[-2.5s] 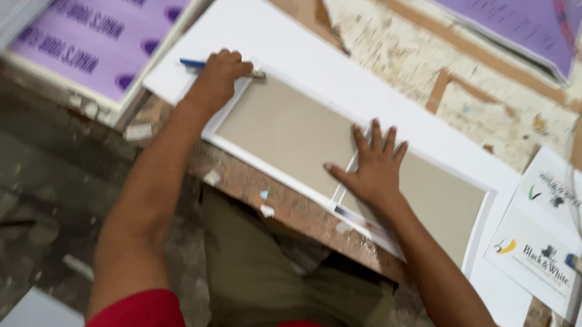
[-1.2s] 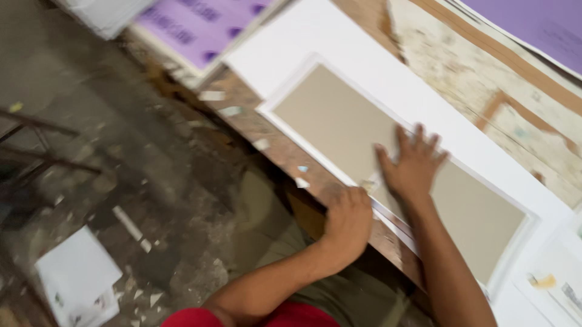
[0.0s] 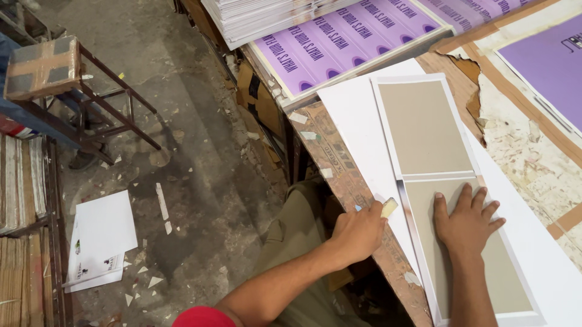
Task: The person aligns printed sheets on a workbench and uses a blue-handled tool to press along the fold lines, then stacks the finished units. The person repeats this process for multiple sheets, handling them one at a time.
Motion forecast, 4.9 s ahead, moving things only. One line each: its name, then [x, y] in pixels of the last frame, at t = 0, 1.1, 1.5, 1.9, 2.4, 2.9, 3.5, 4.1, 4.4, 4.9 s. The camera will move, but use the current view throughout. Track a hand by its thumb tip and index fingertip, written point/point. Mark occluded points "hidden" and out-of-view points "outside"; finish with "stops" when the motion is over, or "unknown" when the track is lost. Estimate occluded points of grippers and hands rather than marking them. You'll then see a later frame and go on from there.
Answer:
blue-handled folding tool: [382, 213] [384, 172] [391, 169] [435, 275] [464, 232] [494, 201] [515, 260] [450, 281] [489, 276] [508, 259]
printed cover with grey board panels: [439, 177] [428, 166] [430, 162] [430, 164] [422, 170] [422, 166] [413, 170] [413, 175] [416, 173] [419, 172]
left hand: [384, 222]/[375, 216] [378, 186]/[373, 177] [375, 183]/[384, 170] [408, 288]/[422, 267] [445, 245]/[450, 228] [470, 210]/[482, 199] [490, 269]/[496, 258] [458, 301]/[469, 319] [490, 287]/[505, 308] [516, 270]/[539, 284]
right hand: [439, 198]/[471, 186] [438, 209]/[460, 190] [444, 206]/[459, 185] [460, 208]/[464, 189] [496, 239]/[513, 235] [495, 256]/[515, 252] [489, 295]/[507, 315] [504, 295]/[524, 297] [541, 294]/[501, 303] [497, 300]/[551, 299]

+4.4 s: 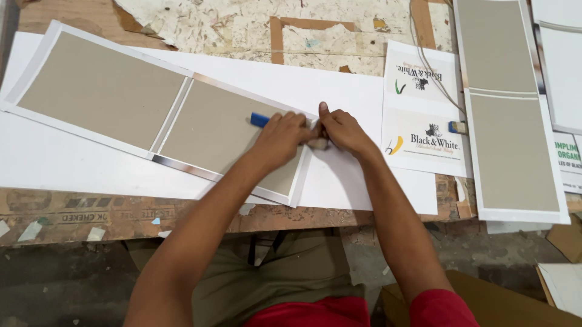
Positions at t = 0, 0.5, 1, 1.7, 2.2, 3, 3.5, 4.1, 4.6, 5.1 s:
blue-handled folding tool: [288, 132] [288, 103] [287, 118] [282, 166] [248, 214] [269, 260] [296, 217] [173, 167] stops
printed cover with grey board panels: [173, 116] [169, 115] [169, 117] [161, 119] [170, 112] [183, 106] [192, 98] [256, 45] [258, 105] outside
left hand: [297, 136]/[316, 137] [299, 104]/[317, 97] [298, 123]/[308, 118] [290, 175]/[309, 173] [255, 226]/[272, 220] [300, 234]/[299, 214] [295, 226]/[294, 213] [160, 141]/[173, 123] [220, 119]/[228, 113] outside
right hand: [321, 103]/[317, 131] [308, 138]/[327, 100] [319, 117]/[331, 105] [309, 120]/[327, 114] [310, 119]/[325, 113] [307, 129]/[323, 115] [317, 125]/[311, 122] [373, 101]/[369, 96] [384, 117]/[396, 92] [314, 115]/[335, 86]

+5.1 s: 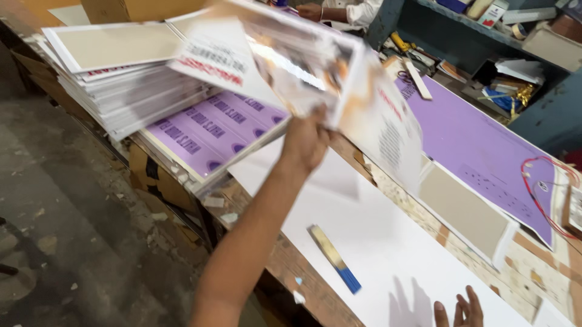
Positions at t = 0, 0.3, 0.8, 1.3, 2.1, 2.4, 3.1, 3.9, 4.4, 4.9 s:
blue-handled folding tool: [334, 259] [334, 259] [334, 259] [334, 259] [334, 259] [334, 259] [340, 262] [269, 226] [302, 188] [364, 246]
printed cover with grey board panels: [336, 82] [194, 23] [165, 35] [193, 30] [213, 58] [213, 58] [213, 58] [213, 58] [213, 58] hidden
printed cover with grey board panels: [436, 191] [436, 191] [436, 191] [436, 191] [416, 173] [413, 163] [382, 216] [385, 245] stops
left hand: [320, 107]/[327, 103] [213, 33]/[217, 44] [79, 86]/[65, 94] [87, 59]/[54, 45] [257, 174]/[250, 168] [258, 173]/[253, 166] [307, 260]/[323, 244] [272, 209]/[269, 207] [295, 202]/[298, 184] [349, 261]/[356, 239]
right hand: [440, 299]/[472, 290] [416, 289]/[444, 280] [406, 285]/[427, 276] unknown

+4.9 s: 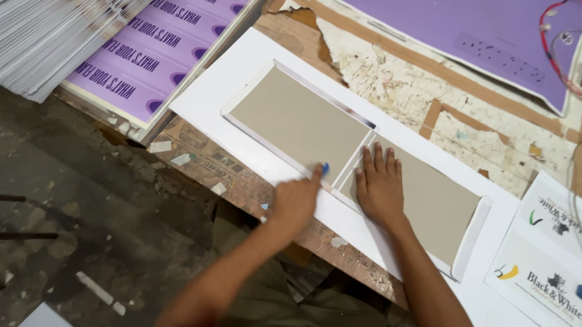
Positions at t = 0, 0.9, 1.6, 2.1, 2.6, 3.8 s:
blue-handled folding tool: [323, 171] [350, 134] [256, 70] [292, 100] [391, 150] [418, 246]
printed cover with grey board panels: [355, 161] [353, 164] [354, 160] [318, 155] [320, 165] [319, 158]
left hand: [312, 189]/[316, 165] [340, 140]/[351, 119] [254, 73]/[257, 56] [295, 110]/[289, 105] [387, 165]/[386, 153] [415, 267]/[409, 247]
right hand: [359, 170]/[367, 148] [347, 178]/[369, 150] [354, 173]/[369, 161] [339, 169]/[346, 147] [438, 200]/[450, 195] [436, 189]/[453, 193]

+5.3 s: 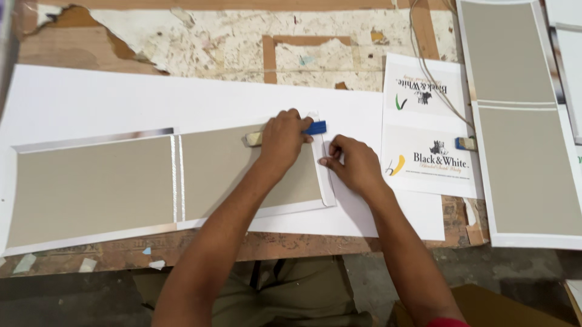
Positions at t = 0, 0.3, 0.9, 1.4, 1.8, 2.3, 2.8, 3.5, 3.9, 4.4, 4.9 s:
blue-handled folding tool: [286, 134] [283, 135] [281, 111] [290, 131] [301, 194] [289, 217] [303, 200] [225, 240] [181, 219] [124, 175] [254, 116]
printed cover with grey board panels: [177, 178] [175, 181] [176, 182] [182, 182] [177, 192] [170, 177] [181, 172] [193, 167] [270, 141] [263, 153] [257, 171]
left hand: [308, 135]/[310, 124] [309, 130]/[308, 126] [294, 101]/[293, 94] [306, 130]/[316, 124] [315, 195]/[330, 192] [303, 234]/[319, 226] [314, 210]/[330, 201] [224, 253]/[217, 234] [180, 230]/[172, 212] [123, 180]/[122, 178] [248, 123]/[246, 122]
right hand: [320, 162]/[336, 155] [315, 168]/[331, 159] [312, 169]/[326, 163] [329, 133]/[336, 139] [315, 136]/[339, 143] [315, 133]/[337, 137] [316, 130]/[339, 133] [298, 150]/[321, 131] [345, 127]/[355, 102] [246, 142]/[254, 107] [254, 134]/[263, 105]

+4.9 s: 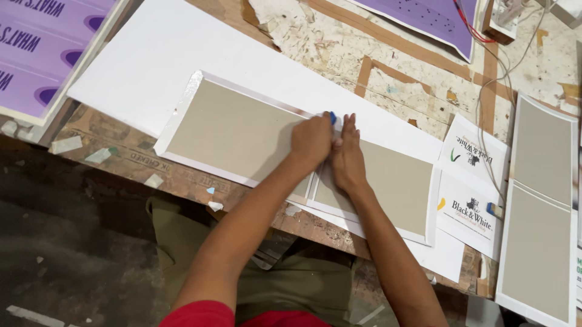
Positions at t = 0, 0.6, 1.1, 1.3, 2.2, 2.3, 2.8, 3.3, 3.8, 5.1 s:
blue-handled folding tool: [330, 121] [139, 105] [122, 105] stops
printed cover with grey board panels: [318, 168] [318, 171] [321, 173] [317, 187] [318, 184] stops
left hand: [324, 125]/[321, 123] [145, 78]/[137, 73] [182, 145]/[177, 149] [195, 142]/[178, 139] [199, 136]/[170, 134] stops
right hand: [336, 136]/[346, 115] [304, 167]/[327, 127] [305, 166]/[331, 132] [275, 119]/[277, 95] [252, 103]/[235, 65] stops

